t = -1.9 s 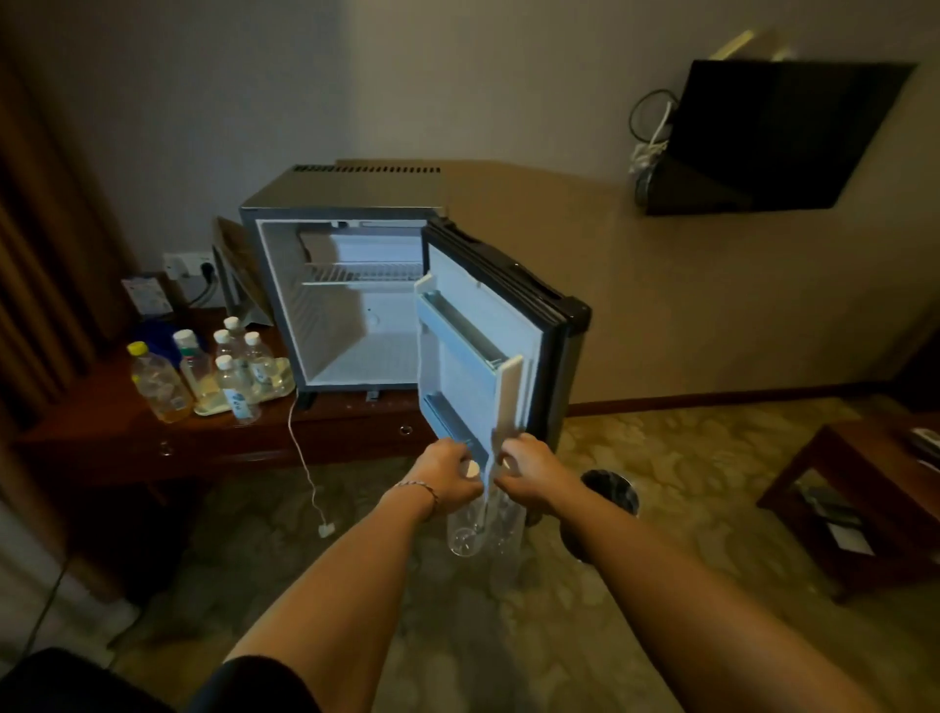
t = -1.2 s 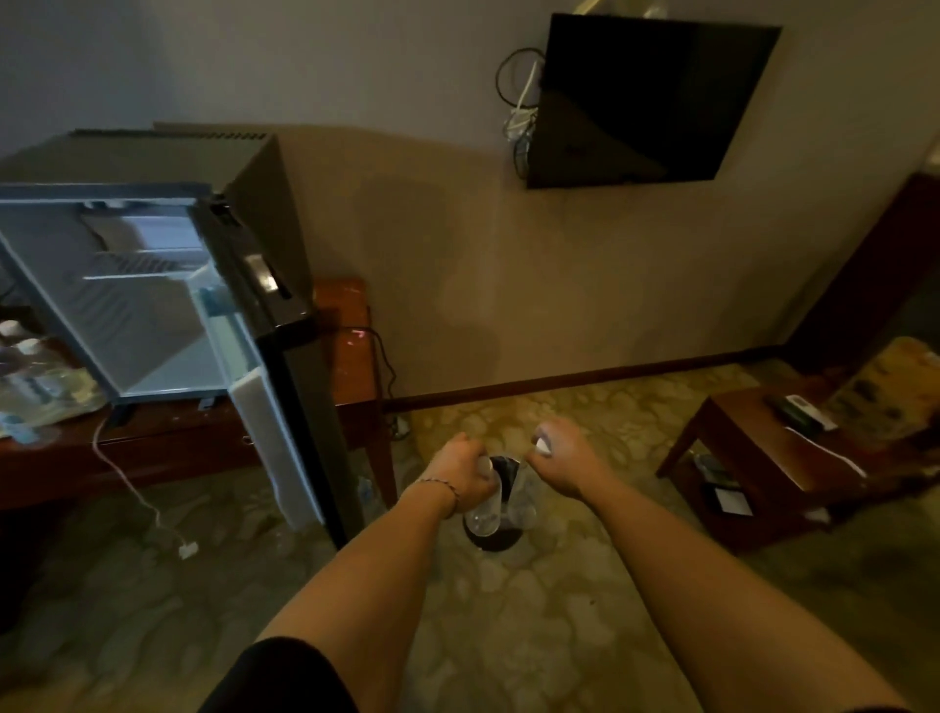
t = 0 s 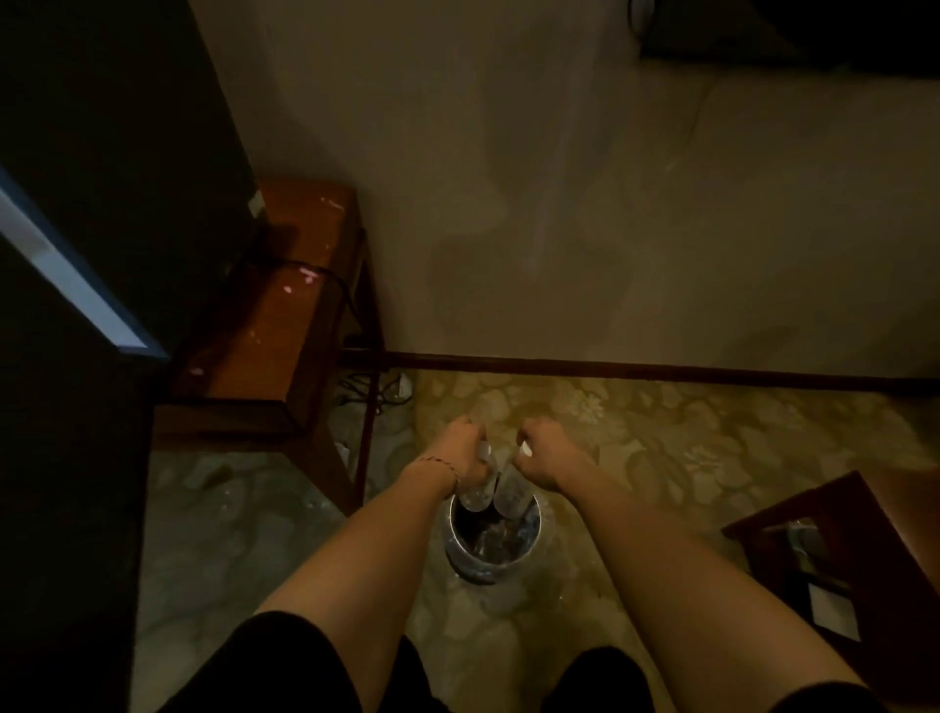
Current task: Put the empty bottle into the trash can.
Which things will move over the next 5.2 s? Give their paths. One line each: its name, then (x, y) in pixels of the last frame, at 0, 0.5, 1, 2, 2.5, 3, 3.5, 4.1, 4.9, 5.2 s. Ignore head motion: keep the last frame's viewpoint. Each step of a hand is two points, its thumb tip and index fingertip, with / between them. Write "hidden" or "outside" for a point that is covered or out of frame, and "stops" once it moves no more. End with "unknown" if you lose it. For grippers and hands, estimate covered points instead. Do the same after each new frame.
clear empty bottle with white cap: (476, 482) (480, 529) (475, 527) (468, 524) stops
clear empty bottle with white cap: (514, 485) (500, 523) stops
left hand: (490, 464)/(485, 440) (491, 511)/(487, 500) (486, 510)/(479, 497) (520, 425)/(486, 381) outside unknown
right hand: (510, 455)/(518, 441) (499, 503)/(503, 495) (494, 511)/(498, 502) (545, 429)/(560, 384) outside unknown

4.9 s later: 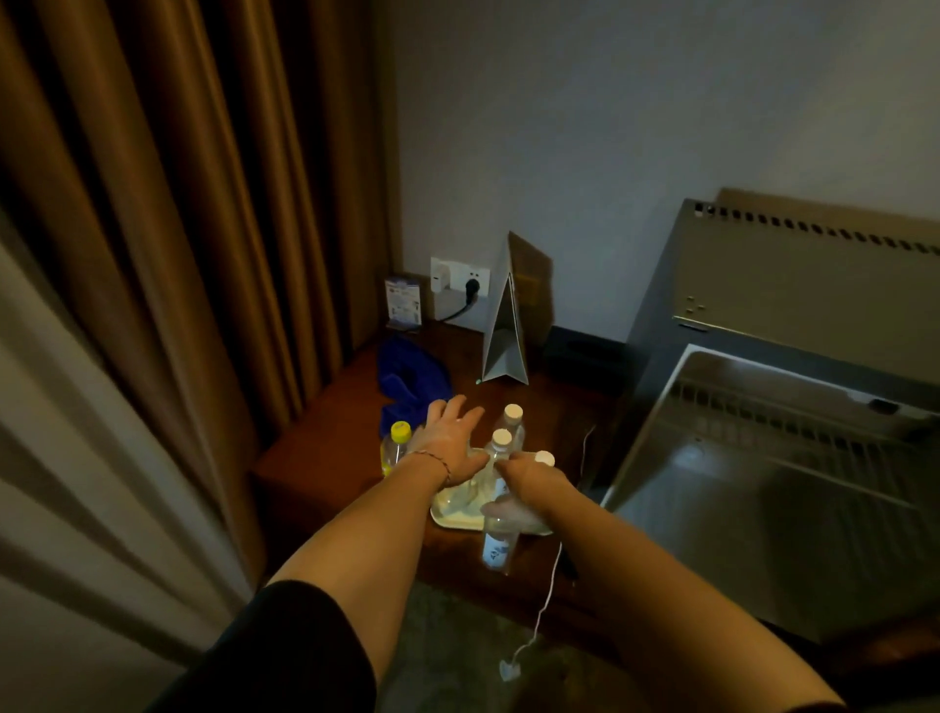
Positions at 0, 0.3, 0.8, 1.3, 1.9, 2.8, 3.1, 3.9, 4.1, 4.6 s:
clear bottle with green neck band: (458, 485) (456, 488) (455, 492) (509, 656) outside hidden hidden outside outside outside
small water bottle with pale blue label: (499, 535) (500, 531) (511, 536) (596, 639) outside hidden hidden outside outside outside
left hand: (487, 452)/(479, 404) (483, 452)/(476, 419) (475, 461)/(470, 444) (539, 600)/(524, 567) outside unknown
right hand: (484, 506)/(496, 475) (482, 507)/(495, 479) (513, 491)/(514, 476) (595, 608)/(589, 577) outside unknown

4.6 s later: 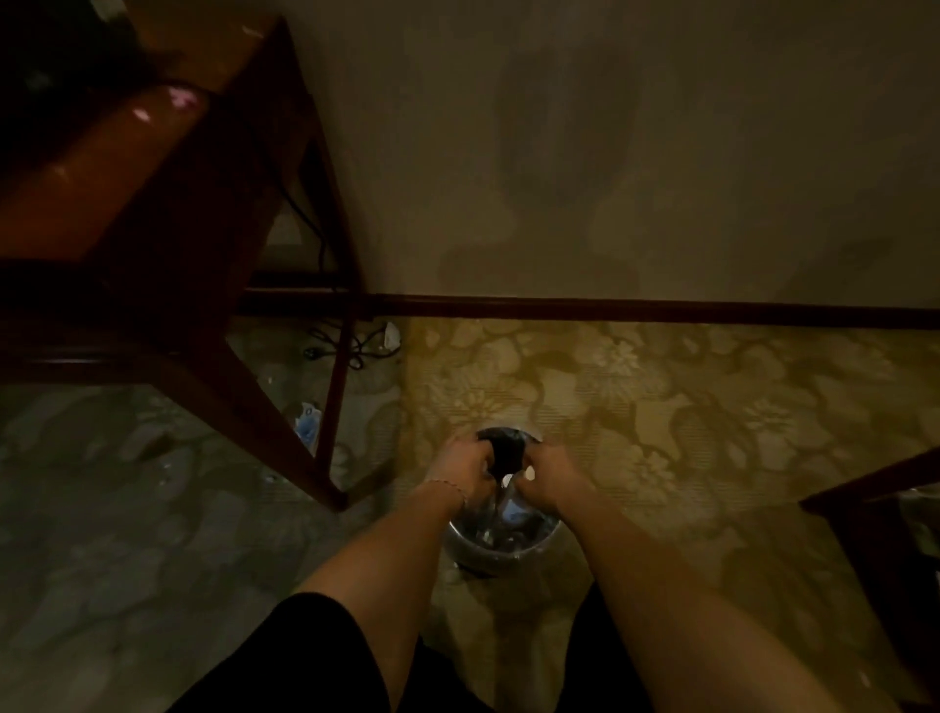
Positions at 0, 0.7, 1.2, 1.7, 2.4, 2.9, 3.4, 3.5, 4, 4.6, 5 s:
clear bottle with green neck band: (476, 515) (489, 530) (464, 537) (464, 537) hidden hidden hidden hidden hidden hidden hidden
small water bottle with pale blue label: (515, 506) (526, 531) (521, 548) (521, 548) hidden hidden hidden hidden hidden hidden hidden
left hand: (493, 475)/(490, 464) (492, 501)/(485, 486) (410, 474)/(405, 431) unknown
right hand: (517, 475)/(524, 471) (524, 502)/(532, 496) (544, 441)/(571, 408) unknown

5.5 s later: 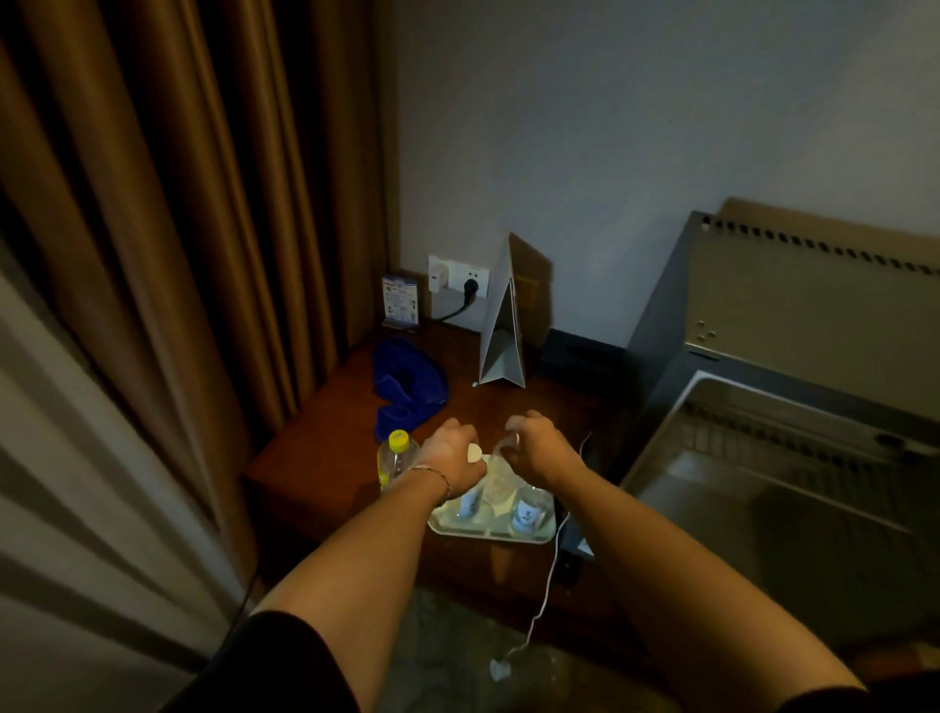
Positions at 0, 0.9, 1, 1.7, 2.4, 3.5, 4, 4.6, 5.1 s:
small water bottle with pale blue label: (470, 487) outside outside outside outside outside outside outside outside
clear unlabeled bottle with white cap: (505, 469) outside outside outside hidden outside outside outside outside
left hand: (481, 459)/(474, 445) outside outside unknown
right hand: (506, 452)/(502, 439) outside outside unknown

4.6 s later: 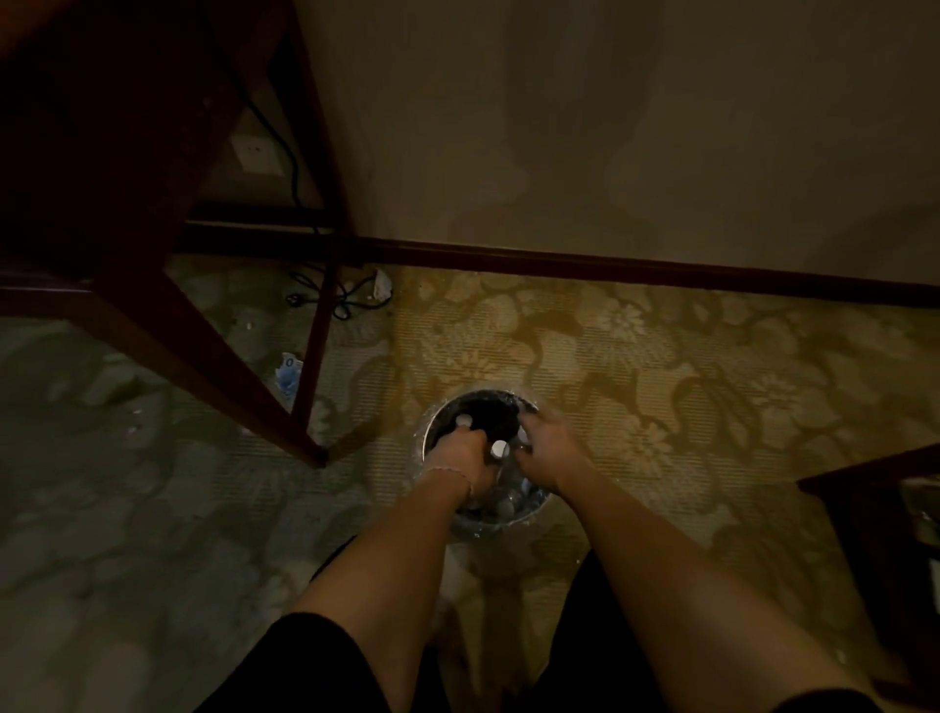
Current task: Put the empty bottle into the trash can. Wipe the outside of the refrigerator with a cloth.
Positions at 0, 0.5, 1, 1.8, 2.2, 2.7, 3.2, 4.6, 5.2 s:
small water bottle with pale blue label: (491, 479) (488, 454) (488, 454) (488, 454) (488, 454) hidden hidden hidden hidden
left hand: (496, 464)/(482, 455) (476, 394)/(448, 370) unknown
right hand: (510, 445)/(518, 415) (542, 392)/(557, 373) unknown

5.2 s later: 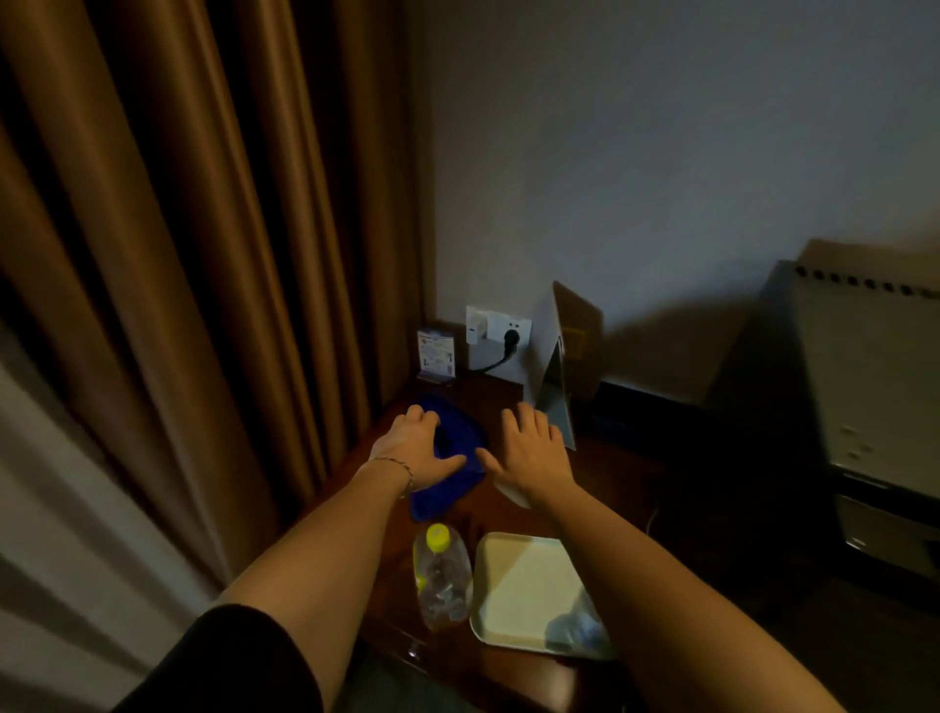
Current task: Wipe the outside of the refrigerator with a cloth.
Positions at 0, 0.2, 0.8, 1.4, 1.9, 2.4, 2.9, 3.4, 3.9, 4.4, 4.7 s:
blue cloth: (448, 456) (448, 456) (438, 447) (467, 448) (671, 381) outside outside outside outside outside outside
left hand: (467, 454)/(437, 419) (437, 440)/(412, 410) (417, 474)/(395, 447) (442, 453)/(413, 420) (585, 445)/(542, 385) outside/(817, 372) outside/(862, 379) (906, 381)/(829, 332) (868, 393)/(792, 343) (862, 400)/(787, 358) (823, 391)/(809, 422)
right hand: (477, 445)/(505, 412) (451, 432)/(476, 398) (417, 469)/(433, 443) (454, 424)/(462, 409) (646, 291)/(677, 281) outside outside outside (918, 341)/(888, 304) outside outside

